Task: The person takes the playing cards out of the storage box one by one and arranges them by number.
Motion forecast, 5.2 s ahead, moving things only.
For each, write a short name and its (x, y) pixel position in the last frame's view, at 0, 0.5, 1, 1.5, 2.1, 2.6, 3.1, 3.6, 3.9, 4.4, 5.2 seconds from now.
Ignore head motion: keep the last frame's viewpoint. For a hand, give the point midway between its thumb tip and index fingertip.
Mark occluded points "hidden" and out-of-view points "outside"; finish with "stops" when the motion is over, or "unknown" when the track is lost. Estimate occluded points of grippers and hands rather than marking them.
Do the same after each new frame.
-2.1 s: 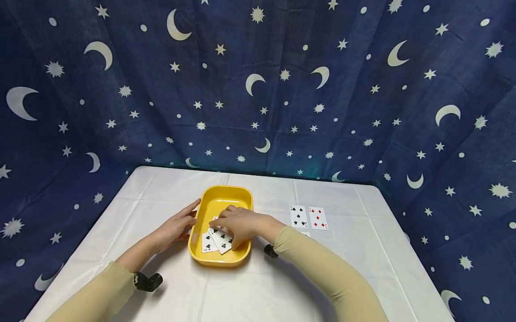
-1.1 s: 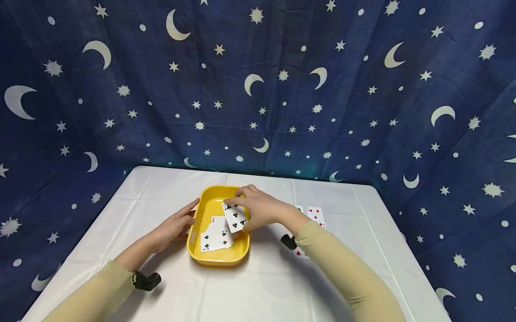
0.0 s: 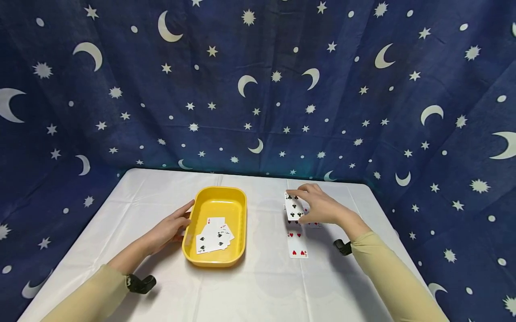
five of clubs playing card: (294, 207) (317, 209) (327, 213) (330, 216) stops
right hand: (295, 206) (318, 211) (328, 214) (332, 219) (332, 220) (332, 220) (332, 220) (328, 206) (313, 196) (270, 199) (221, 235)

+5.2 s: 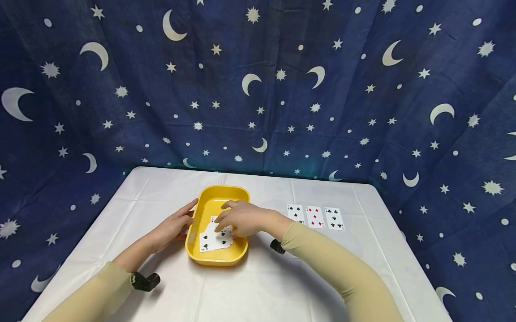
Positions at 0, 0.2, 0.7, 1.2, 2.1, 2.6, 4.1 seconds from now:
four of spades playing card: (215, 241) (215, 240) (219, 232) (219, 232) (221, 234) (222, 234) (260, 210)
right hand: (224, 234) (220, 241) (222, 237) (223, 240) (220, 236) (220, 236) (261, 210)

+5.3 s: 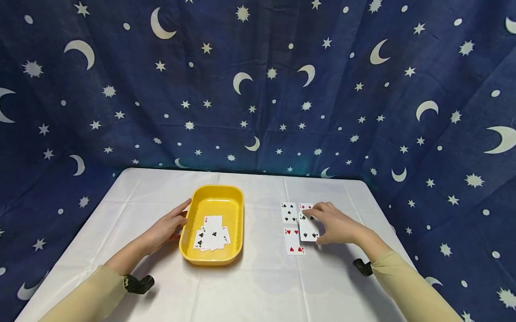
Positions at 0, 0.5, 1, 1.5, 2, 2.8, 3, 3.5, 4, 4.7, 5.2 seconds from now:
four of spades playing card: (309, 227) (316, 237) stops
right hand: (312, 228) (320, 238) (320, 241) (321, 242) (320, 242) (306, 225) (296, 220) (264, 213) (235, 217) (219, 230) (216, 235)

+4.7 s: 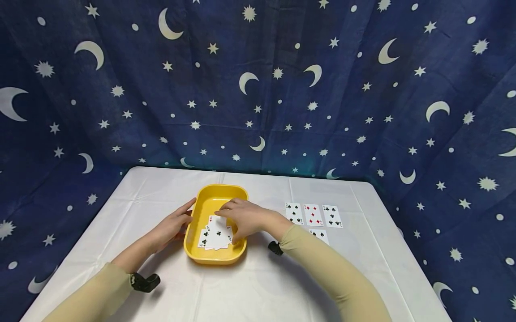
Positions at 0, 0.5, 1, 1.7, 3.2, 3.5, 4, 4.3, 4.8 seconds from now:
ace of clubs playing card: (218, 233) (219, 233) (218, 233) (219, 234) (256, 210) (275, 218) (296, 242) (301, 256) (304, 274)
right hand: (224, 229) (220, 235) (219, 236) (219, 237) (257, 212) (276, 220) (298, 244) (304, 260) (306, 278)

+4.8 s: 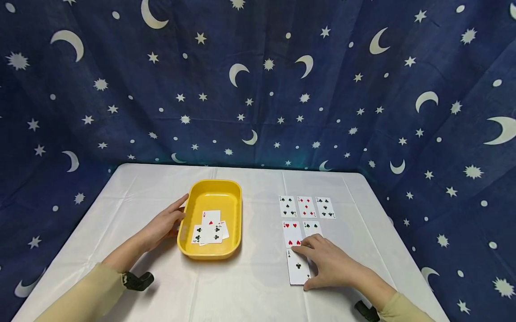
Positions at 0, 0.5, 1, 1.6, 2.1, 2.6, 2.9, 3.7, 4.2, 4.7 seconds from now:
right hand: (300, 270) (299, 273) (299, 273) (298, 274) (300, 270) (289, 239) (261, 223) (212, 232) (211, 235) (212, 230)

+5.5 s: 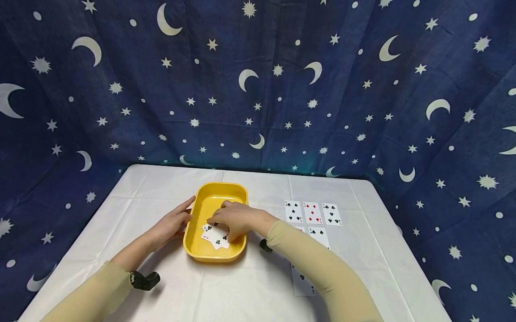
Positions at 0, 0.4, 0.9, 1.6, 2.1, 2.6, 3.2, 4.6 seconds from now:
four of clubs playing card: (216, 234) (216, 236) (215, 235) (247, 212) (292, 214) (330, 226) (343, 239) (342, 241)
right hand: (218, 234) (218, 237) (218, 236) (250, 214) (295, 215) (334, 226) (347, 242) (346, 238)

